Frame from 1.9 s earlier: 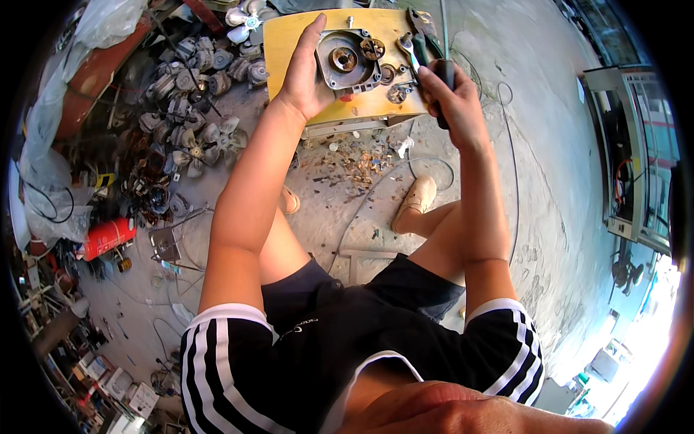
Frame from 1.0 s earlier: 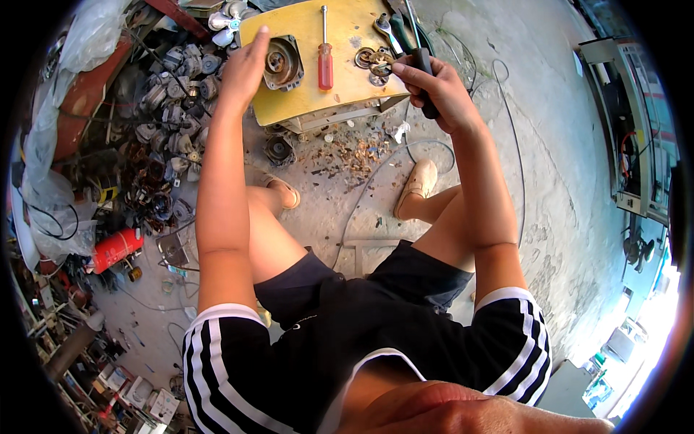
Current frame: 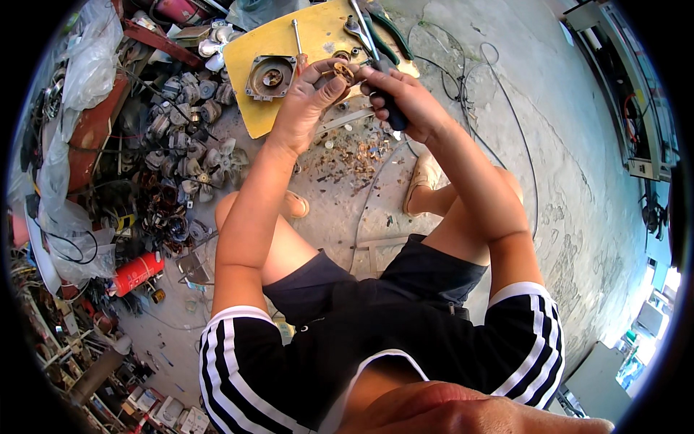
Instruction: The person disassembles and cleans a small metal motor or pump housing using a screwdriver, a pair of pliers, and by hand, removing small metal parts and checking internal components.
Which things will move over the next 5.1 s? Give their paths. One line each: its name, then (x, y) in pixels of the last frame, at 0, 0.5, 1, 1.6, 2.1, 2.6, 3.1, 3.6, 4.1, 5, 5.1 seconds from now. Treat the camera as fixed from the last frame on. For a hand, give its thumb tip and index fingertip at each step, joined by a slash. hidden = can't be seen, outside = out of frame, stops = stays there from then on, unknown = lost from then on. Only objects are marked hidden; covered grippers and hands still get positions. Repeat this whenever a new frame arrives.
black-handled flat screwdriver: (381, 71) (362, 75) (350, 77) (353, 77) (357, 71) (356, 74) (354, 71) (360, 69) (361, 68) (358, 75) (357, 75)
small round brass bearing retainer: (343, 74) (274, 51) (288, 54) (293, 53) (293, 54) (298, 55) (303, 59) (302, 59) (306, 60) (301, 66) (302, 67)
left hand: (338, 80)/(344, 58) (271, 59)/(272, 40) (290, 66)/(287, 44) (289, 64)/(292, 45) (285, 63)/(293, 44) (294, 65)/(301, 47) (294, 66)/(306, 50) (293, 66)/(305, 48) (295, 66)/(309, 51) (288, 67)/(312, 57) (289, 69)/(312, 58)
right hand: (365, 69)/(362, 78) (373, 87)/(351, 62) (369, 96)/(344, 73) (372, 96)/(346, 72) (382, 89)/(350, 63) (382, 92)/(349, 66) (381, 88)/(347, 64) (389, 85)/(353, 63) (391, 87)/(353, 64) (386, 90)/(352, 69) (387, 89)/(351, 69)

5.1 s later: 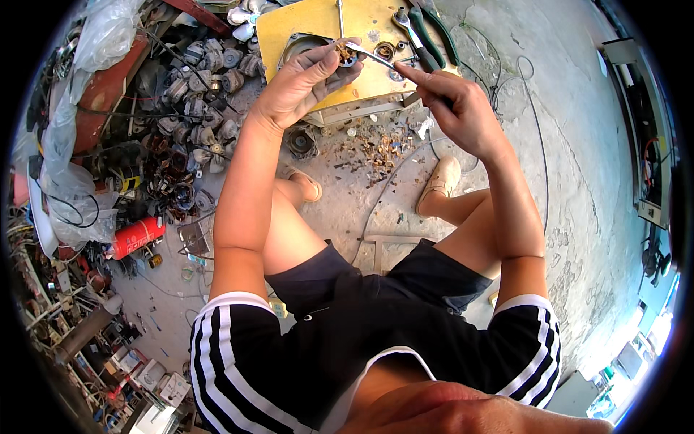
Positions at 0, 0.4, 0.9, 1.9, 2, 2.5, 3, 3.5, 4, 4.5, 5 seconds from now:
left hand: (331, 54)/(357, 45) (328, 56)/(353, 49) (332, 56)/(359, 50) (326, 50)/(358, 49) (328, 47)/(357, 47) (326, 48)/(354, 49) (321, 49)/(352, 48) (318, 43)/(353, 48) (325, 47)/(356, 46) stops

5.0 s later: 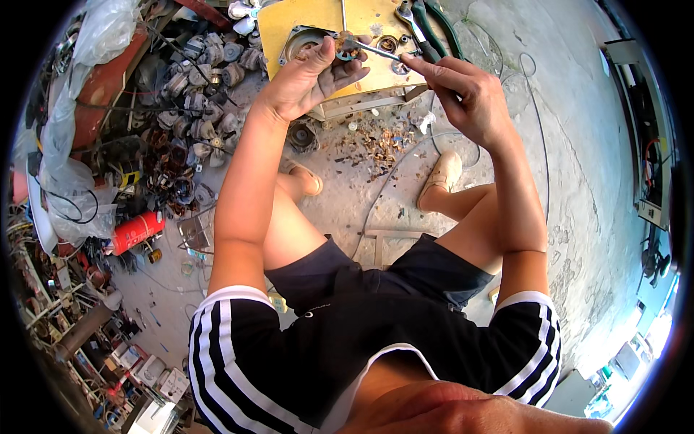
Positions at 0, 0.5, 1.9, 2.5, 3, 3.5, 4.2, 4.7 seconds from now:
black-handled flat screwdriver: (410, 64) (406, 65) (397, 79) (390, 80) (392, 82) (384, 81) (386, 81) (393, 77)
small round brass bearing retainer: (346, 49) (352, 52) (341, 38) (333, 29) (338, 36) (338, 36) (330, 30) (330, 31)
left hand: (326, 40)/(360, 40) (343, 50)/(358, 45) (323, 44)/(348, 25) (314, 39)/(342, 20) (321, 47)/(344, 24) (315, 42)/(344, 26) (307, 33)/(338, 21) (306, 35)/(342, 27)
right hand: (438, 87)/(405, 58) (444, 86)/(399, 62) (420, 96)/(393, 72) (406, 98)/(385, 72) (412, 99)/(389, 74) (402, 104)/(381, 74) (398, 108)/(377, 73) (423, 93)/(391, 65)

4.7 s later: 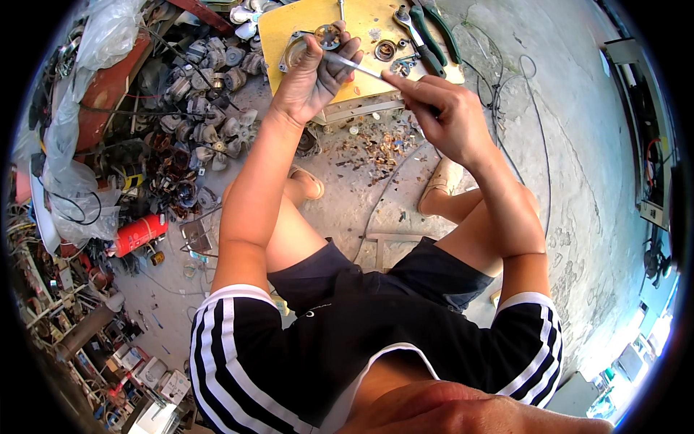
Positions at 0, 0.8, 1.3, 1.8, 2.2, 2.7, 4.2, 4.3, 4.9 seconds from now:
black-handled flat screwdriver: (391, 81) (399, 81) (419, 103) (408, 81) (403, 81) (411, 73) (465, 44) (467, 43) (479, 26)
small round brass bearing retainer: (329, 37) (344, 45) (344, 51) (346, 49) (344, 49) (345, 43) hidden hidden (386, 50)
left hand: (305, 41)/(341, 32) (325, 46)/(356, 34) (328, 48)/(357, 43) (327, 44)/(359, 42) (324, 43)/(355, 41) (331, 44)/(355, 35) (364, 175)/(375, 161) (370, 174)/(381, 159) (396, 69)/(389, 36)
right hand: (421, 97)/(389, 70) (413, 96)/(394, 71) (423, 103)/(399, 83) (416, 93)/(397, 68) (413, 92)/(393, 67) (421, 89)/(402, 65) (460, 49)/(449, 25) (463, 48)/(451, 24) (475, 29)/(469, 6)

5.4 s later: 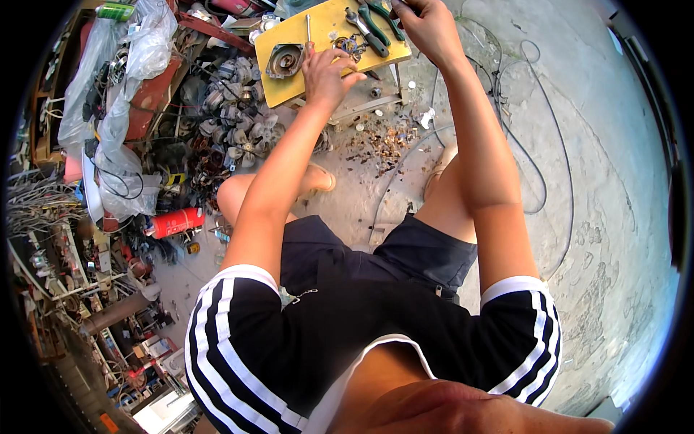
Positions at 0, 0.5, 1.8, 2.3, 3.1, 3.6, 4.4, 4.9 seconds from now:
square metal motor housing: (285, 61) (285, 61) (285, 61) (291, 60) (312, 56) (275, 42) stops
black-handled flat screwdriver: (406, 4) (401, 5) (384, 12) (386, 34) (349, 43) (331, 54) (320, 70) (318, 77)
left hand: (361, 76)/(353, 69) (311, 88)/(301, 82) (362, 111)/(361, 88) (309, 75)/(264, 59) (273, 39)/(325, 38) (242, 36)/(289, 22) (242, 39)/(278, 18) (240, 45)/(282, 22)
right hand: (398, 6)/outside (389, 6)/outside (383, 16)/(377, 2) (372, 20)/(365, 21) (325, 40)/(330, 42) (323, 53)/(325, 43) (317, 71)/(312, 64) (312, 81)/(309, 66)

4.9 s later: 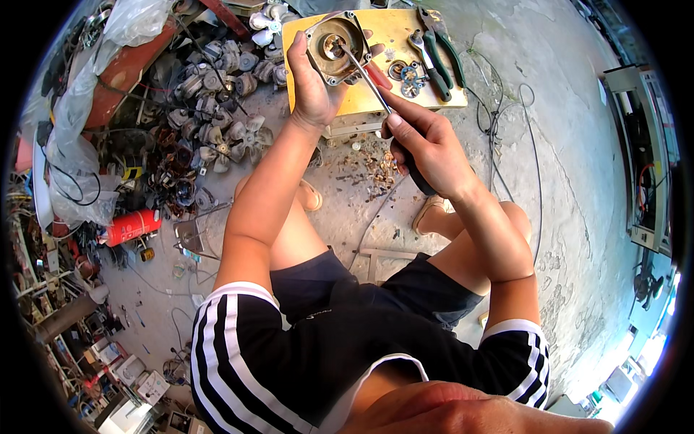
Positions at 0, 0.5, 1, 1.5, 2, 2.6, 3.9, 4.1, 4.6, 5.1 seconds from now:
square metal motor housing: (336, 48) (342, 60) (346, 68) (358, 97) (346, 57) (349, 57) (343, 57) (344, 61) (348, 70) (348, 60)
black-handled flat screwdriver: (390, 113) (402, 102) (402, 102) (412, 110) (413, 96) (401, 101) (409, 92) (407, 95) (402, 97) (408, 89)
left hand: (295, 32)/(353, 20) (304, 32)/(368, 40) (314, 36)/(373, 51) (346, 53)/(385, 76) (307, 27)/(368, 35) (306, 30)/(378, 41) (302, 28)/(352, 27) (303, 31)/(352, 33) (314, 34)/(366, 48) (321, 29)/(374, 44)
right hand: (388, 118)/(376, 92) (407, 119)/(391, 85) (411, 123)/(393, 89) (434, 125)/(405, 102) (425, 113)/(405, 83) (410, 116)/(394, 83) (425, 111)/(401, 79) (420, 113)/(399, 81) (427, 116)/(395, 88) (431, 109)/(404, 83)

